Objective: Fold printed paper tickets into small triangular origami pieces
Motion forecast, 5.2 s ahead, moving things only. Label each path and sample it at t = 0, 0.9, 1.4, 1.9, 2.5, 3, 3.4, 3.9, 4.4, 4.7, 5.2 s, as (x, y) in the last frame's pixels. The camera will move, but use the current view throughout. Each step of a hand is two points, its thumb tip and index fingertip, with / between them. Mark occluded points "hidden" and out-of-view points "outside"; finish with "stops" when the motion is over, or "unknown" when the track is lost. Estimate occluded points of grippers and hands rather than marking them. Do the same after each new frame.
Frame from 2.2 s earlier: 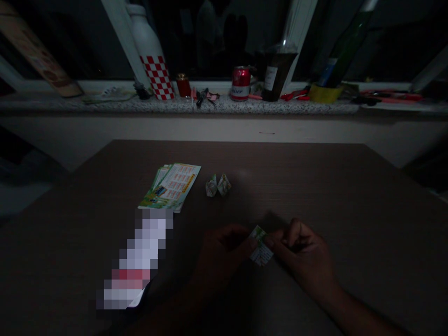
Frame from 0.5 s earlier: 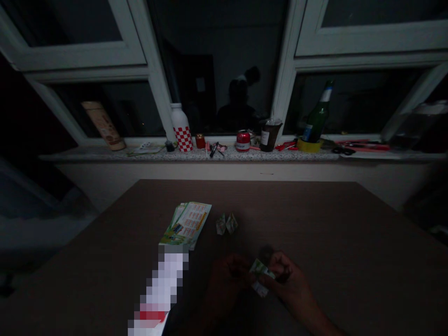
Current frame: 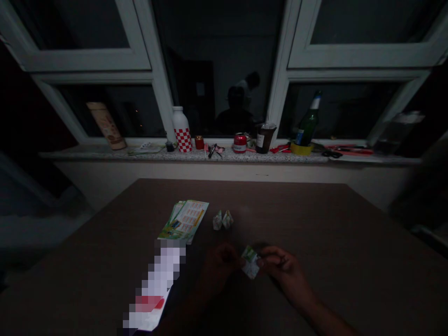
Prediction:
folded printed paper ticket: (250, 262) (250, 261) (251, 270) (249, 258) (254, 257) (255, 262) (254, 262) (255, 277) (257, 283) (260, 286) (261, 285)
left hand: (246, 260)/(235, 261) (242, 259)/(238, 260) (250, 271)/(249, 257) (242, 265)/(242, 262) (247, 262)/(249, 265) (248, 263)/(241, 271) (248, 263)/(242, 265) (251, 268)/(250, 280) (252, 277)/(247, 290) stops
right hand: (258, 262)/(261, 255) (264, 258)/(258, 250) (256, 263)/(255, 266) (261, 271)/(258, 261) (263, 262)/(266, 269) (262, 262)/(268, 274) (261, 261)/(269, 271) (259, 264)/(269, 269) (264, 264)/(267, 271) (264, 267)/(267, 289) (264, 266)/(270, 289)

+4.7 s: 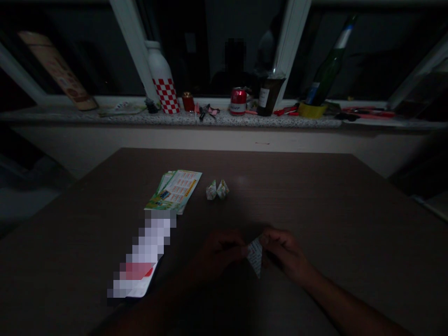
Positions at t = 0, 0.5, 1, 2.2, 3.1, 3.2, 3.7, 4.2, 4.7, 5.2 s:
folded printed paper ticket: (255, 256) (255, 255) (251, 245) (250, 233) (250, 248) (250, 248) (258, 254) stops
left hand: (249, 250)/(243, 262) (247, 247)/(243, 260) (245, 241)/(241, 254) (243, 233)/(240, 247) (246, 239)/(244, 248) (245, 239)/(244, 248) (251, 245)/(249, 255) (249, 243)/(242, 259) stops
right hand: (260, 237)/(262, 258) (260, 236)/(265, 257) (254, 241)/(258, 263) (250, 249)/(260, 267) (255, 249)/(252, 257) (255, 250)/(251, 256) (251, 251)/(250, 244) (252, 250)/(253, 247) (254, 252)/(251, 251) (252, 255)/(254, 259)

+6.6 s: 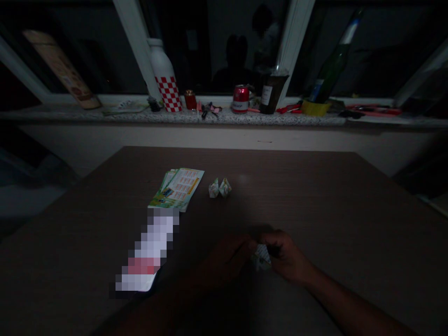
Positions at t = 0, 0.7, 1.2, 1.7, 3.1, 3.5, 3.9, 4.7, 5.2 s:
folded printed paper ticket: (261, 258) (255, 246) (258, 246) (257, 254) (256, 254) (252, 245) (257, 245) (254, 261) (252, 260)
left hand: (254, 242)/(247, 261) (249, 233)/(248, 254) (255, 242)/(258, 261) (262, 252)/(256, 280) (255, 242)/(250, 262) (250, 237)/(246, 256) (254, 242)/(254, 249) (254, 241)/(247, 257) (254, 237)/(252, 253)
right hand: (252, 259)/(261, 265) (264, 247)/(257, 260) (264, 236)/(263, 258) (260, 241)/(263, 266) (258, 240)/(265, 265) (256, 244)/(260, 264) (260, 241)/(263, 253) (255, 246)/(261, 273) (256, 249)/(260, 275)

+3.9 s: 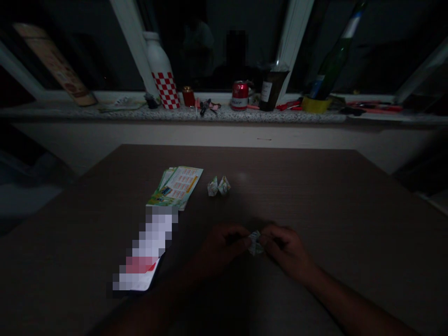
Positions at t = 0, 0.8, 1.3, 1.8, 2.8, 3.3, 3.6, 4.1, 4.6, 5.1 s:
folded printed paper ticket: (255, 244) (252, 259) (251, 258) (248, 244) (254, 242) (253, 243) (252, 251) (249, 243) (247, 240) (251, 226)
left hand: (252, 241)/(253, 248) (253, 240)/(246, 255) (252, 236)/(250, 252) (248, 230)/(243, 242) (250, 234)/(250, 257) (249, 233)/(246, 256) (251, 238)/(250, 262) (247, 233)/(249, 259) unknown
right hand: (259, 240)/(261, 252) (253, 245)/(260, 272) (255, 248)/(259, 274) (250, 252)/(254, 266) (256, 238)/(255, 256) (257, 242)/(252, 267) (256, 250)/(252, 266) (254, 243)/(250, 260) (252, 237)/(248, 253) (256, 214)/(254, 230)

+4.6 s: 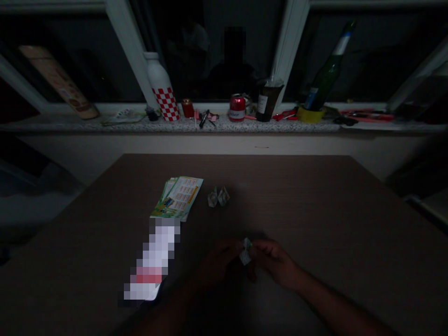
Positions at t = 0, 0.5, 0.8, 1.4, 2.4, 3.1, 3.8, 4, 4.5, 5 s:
folded printed paper ticket: (246, 252) (249, 238) (248, 235) (243, 253) (258, 244) (247, 250) (243, 242) (241, 239) (243, 239) (244, 247)
right hand: (250, 249)/(247, 264) (254, 227)/(252, 242) (252, 233)/(250, 244) (246, 240)/(249, 256) (258, 227)/(253, 231) (251, 236)/(251, 262) (242, 246)/(241, 262) (242, 248)/(243, 263) (242, 246)/(242, 263) (246, 242)/(244, 264)

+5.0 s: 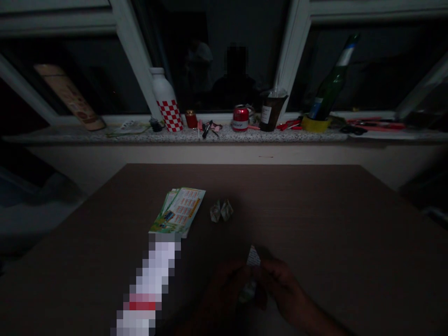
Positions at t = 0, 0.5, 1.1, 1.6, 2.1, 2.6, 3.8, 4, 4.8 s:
folded printed paper ticket: (251, 272) (252, 277) (256, 278) (250, 267) (251, 262) (254, 259) (252, 255) (252, 258) (250, 264)
left hand: (250, 268)/(253, 274) (258, 270)/(263, 296) (258, 274)/(261, 292) (254, 266)/(257, 271) (253, 267)/(255, 270) (250, 264)/(252, 254) (251, 258)/(255, 258) (250, 258)/(254, 263) (253, 267)/(255, 265)
right hand: (254, 267)/(252, 293) (256, 261)/(256, 282) (263, 257)/(260, 273) (261, 253)/(259, 264) (257, 263)/(254, 265) (258, 262)/(254, 255) (255, 260)/(251, 244) (256, 259)/(254, 245) (257, 266)/(256, 262)

